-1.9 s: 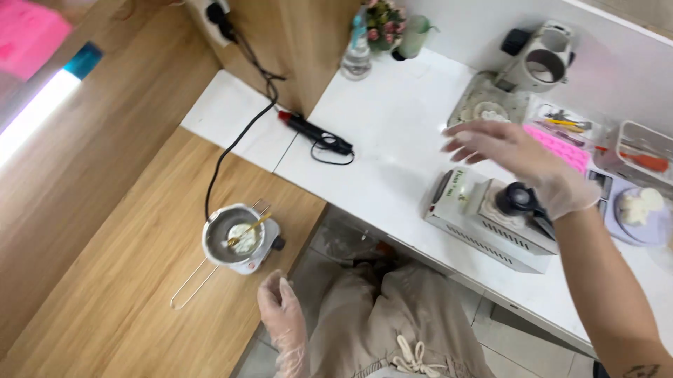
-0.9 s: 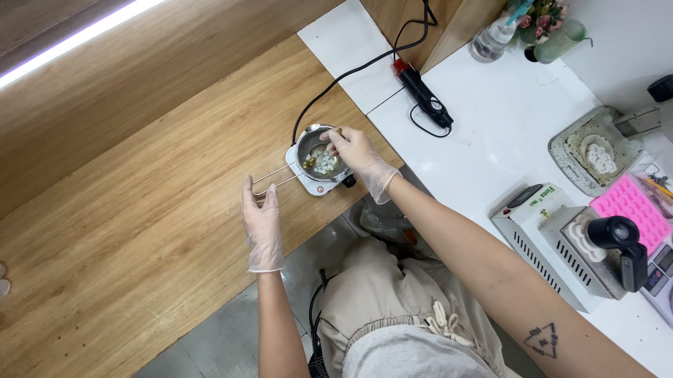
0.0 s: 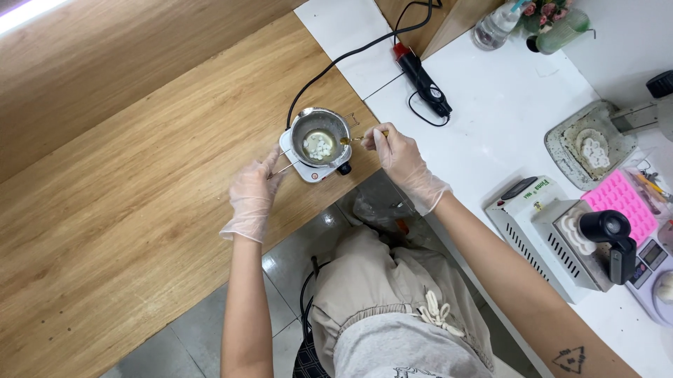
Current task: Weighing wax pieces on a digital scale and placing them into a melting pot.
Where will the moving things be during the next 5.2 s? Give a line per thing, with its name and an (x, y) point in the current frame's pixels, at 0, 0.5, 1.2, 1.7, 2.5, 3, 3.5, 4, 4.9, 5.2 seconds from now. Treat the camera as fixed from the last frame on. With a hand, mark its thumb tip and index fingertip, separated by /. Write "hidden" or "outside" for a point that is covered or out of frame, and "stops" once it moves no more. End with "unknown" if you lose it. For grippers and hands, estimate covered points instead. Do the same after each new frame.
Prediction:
small gold spoon: (360, 139) (345, 154) (354, 154) (351, 159) (365, 167) (361, 162) (360, 159) (359, 163) (360, 157) (362, 149)
left hand: (282, 177)/(279, 149) (287, 179)/(282, 152) (290, 183)/(283, 157) (305, 184)/(291, 161) (300, 182)/(290, 156) (301, 181)/(291, 156) (301, 179)/(292, 155) (299, 183)/(289, 160) (307, 185)/(296, 163) (307, 186)/(295, 164)
right hand: (376, 130)/(369, 138) (358, 145)/(350, 153) (371, 157)/(361, 162) (365, 172)/(362, 161) (375, 177)/(373, 165) (370, 175)/(365, 160) (371, 170)/(365, 161) (371, 174)/(363, 164) (369, 166)/(367, 161) (372, 158)/(370, 153)

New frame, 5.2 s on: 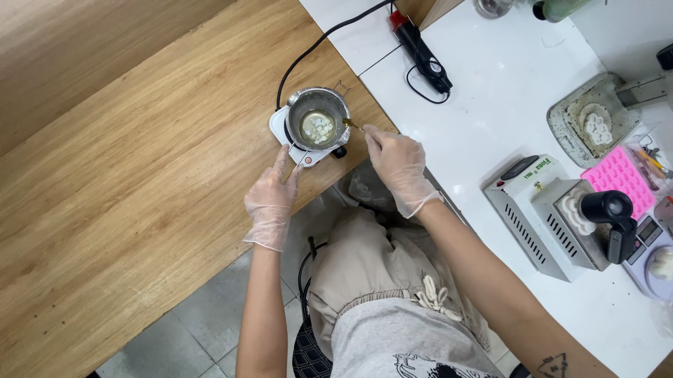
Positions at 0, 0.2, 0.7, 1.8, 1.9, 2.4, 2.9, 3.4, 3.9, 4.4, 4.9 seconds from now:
small gold spoon: (359, 128) (348, 135) (355, 126) (354, 144) (359, 139) (342, 148) (360, 137) (353, 145) (355, 144) (357, 143) (361, 143)
right hand: (369, 137)/(367, 133) (360, 144)/(354, 137) (364, 134)/(360, 131) (367, 158)/(359, 144) (370, 153)/(364, 139) (358, 161)/(349, 146) (374, 155)/(365, 135) (369, 163)/(359, 143) (370, 161)/(361, 143) stops

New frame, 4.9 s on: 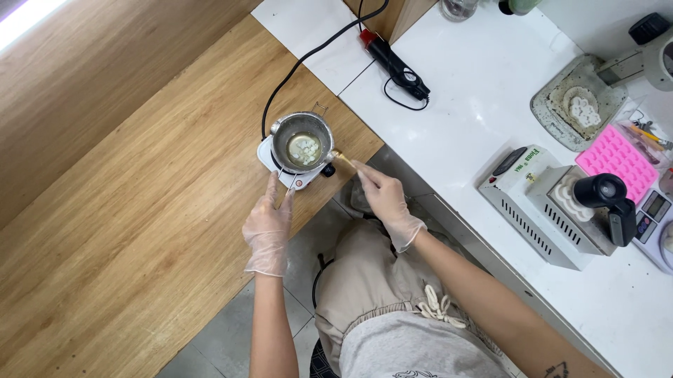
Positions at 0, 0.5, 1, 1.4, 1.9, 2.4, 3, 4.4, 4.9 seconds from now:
small gold spoon: (348, 162) (347, 168) (348, 168) (333, 179) (322, 148) (315, 132) (318, 136) (316, 136) (316, 142)
right hand: (358, 174)/(350, 160) (360, 180)/(352, 164) (360, 176)/(350, 164) (347, 188)/(335, 177) (339, 152)/(330, 146) (324, 116)/(320, 118) (323, 105)/(318, 119) (313, 119)/(320, 132) (318, 132)/(324, 146)

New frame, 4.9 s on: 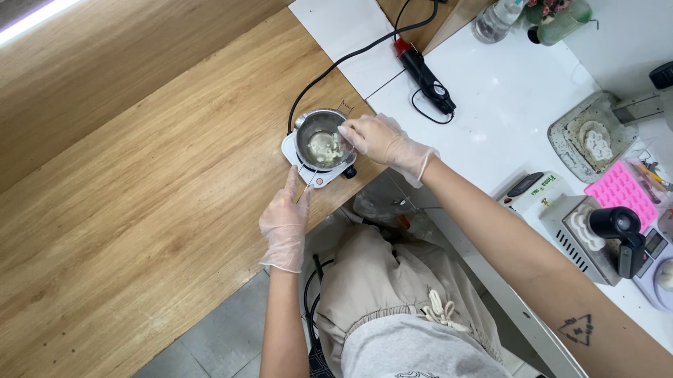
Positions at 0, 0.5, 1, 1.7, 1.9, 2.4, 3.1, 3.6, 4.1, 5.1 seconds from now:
small gold spoon: (340, 139) (338, 128) (335, 145) (328, 139) (322, 139) (349, 132) (345, 131) (351, 140) (347, 163) (337, 165)
right hand: (343, 129)/(347, 144) (347, 117)/(349, 133) (341, 125)/(341, 135) (340, 135)/(340, 141) (334, 139)/(330, 147) (356, 123)/(355, 135) (357, 115)/(349, 127) (368, 125)/(363, 142) (368, 153)/(359, 170) (343, 192)/(344, 190)

